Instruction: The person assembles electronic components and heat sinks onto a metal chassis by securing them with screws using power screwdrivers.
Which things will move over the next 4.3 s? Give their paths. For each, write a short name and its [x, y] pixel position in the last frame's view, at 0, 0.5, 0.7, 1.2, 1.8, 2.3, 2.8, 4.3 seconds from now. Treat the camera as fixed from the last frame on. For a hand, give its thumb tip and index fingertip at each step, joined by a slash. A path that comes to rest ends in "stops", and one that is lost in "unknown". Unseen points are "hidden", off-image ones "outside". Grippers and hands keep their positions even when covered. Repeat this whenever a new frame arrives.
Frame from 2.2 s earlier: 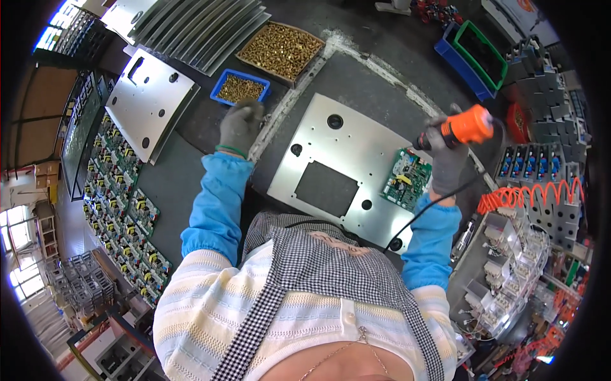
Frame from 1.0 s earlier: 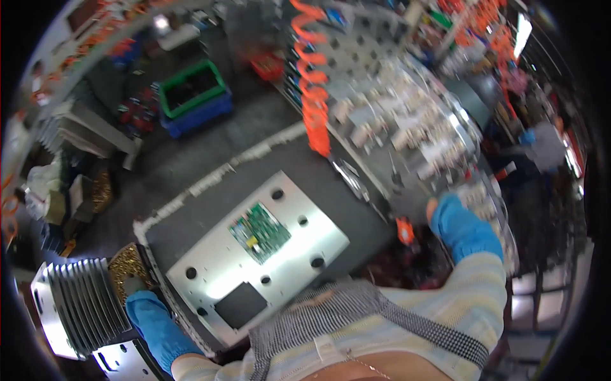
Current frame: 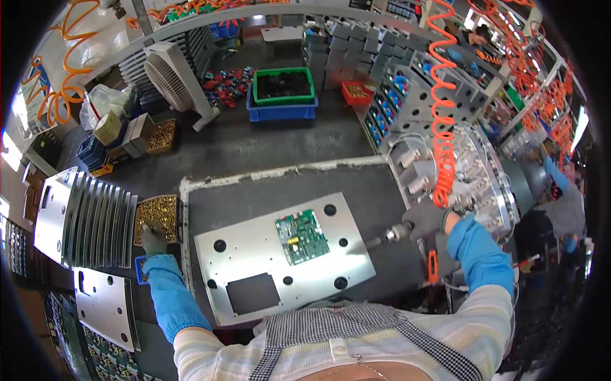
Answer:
silver pneumatic screwdriver: [406, 230] [328, 274] [328, 285] [338, 291] [332, 291] [330, 296] [361, 281] [386, 260]
small brass screw: hidden [250, 232] [255, 256] [265, 260] [270, 241] hidden hidden [354, 208]
left hand: [151, 223]/[155, 219] [236, 232]/[246, 231] [243, 247]/[256, 250] [259, 255]/[265, 257] [267, 237]/[269, 234] [289, 236]/[286, 246] [299, 212]/[306, 218] [299, 130]/[286, 128]
right hand: [410, 237]/[411, 230] [338, 287]/[323, 275] [340, 299]/[325, 286] [347, 304]/[333, 294] [332, 300]/[324, 296] [325, 309]/[327, 293] [367, 296]/[357, 280] [392, 277]/[381, 261]

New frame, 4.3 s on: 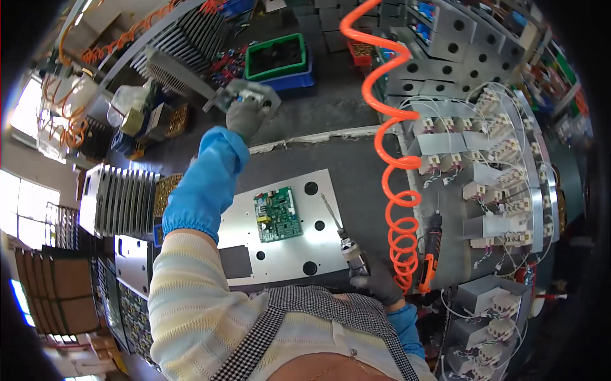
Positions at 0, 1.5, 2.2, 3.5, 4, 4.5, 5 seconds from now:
silver pneumatic screwdriver: [354, 259] [281, 253] [266, 229] [312, 257] [312, 289] [301, 284] [304, 293]
metal chassis plate with green circuit board: [272, 233] [251, 251] [250, 230] [237, 220] [236, 225] [235, 234] [230, 246]
metal bracket module with blue components: [250, 97] [186, 187] [241, 165] [246, 149] [235, 152] [233, 155] [233, 157]
small brass screw: [322, 194] [206, 168] [199, 164] hidden [274, 210] [258, 212] [255, 226]
left hand: [269, 109]/[260, 109] [188, 283]/[182, 267] [227, 144]/[230, 141] [219, 160]/[222, 145] [212, 151]/[215, 151] [208, 158]/[213, 156] [206, 162]/[210, 161]
right hand: [353, 281]/[351, 258] [280, 290]/[285, 225] [259, 261]/[270, 204] [294, 310]/[314, 221] [304, 306]/[309, 276] [293, 301]/[297, 274] [306, 294]/[301, 284]

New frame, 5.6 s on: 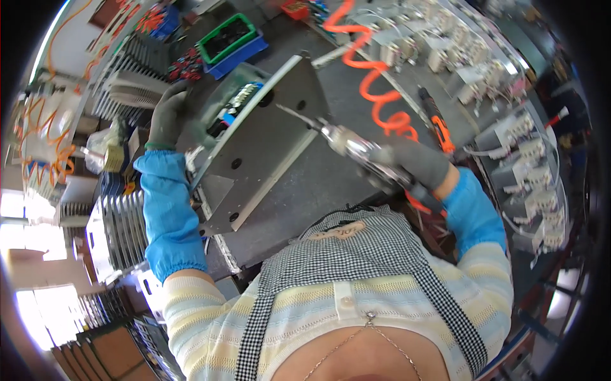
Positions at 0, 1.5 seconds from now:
silver pneumatic screwdriver: [356, 149] [309, 184]
left hand: [193, 97]/[197, 91] [206, 91]/[214, 98]
right hand: [370, 153]/[357, 160] [320, 198]/[305, 182]

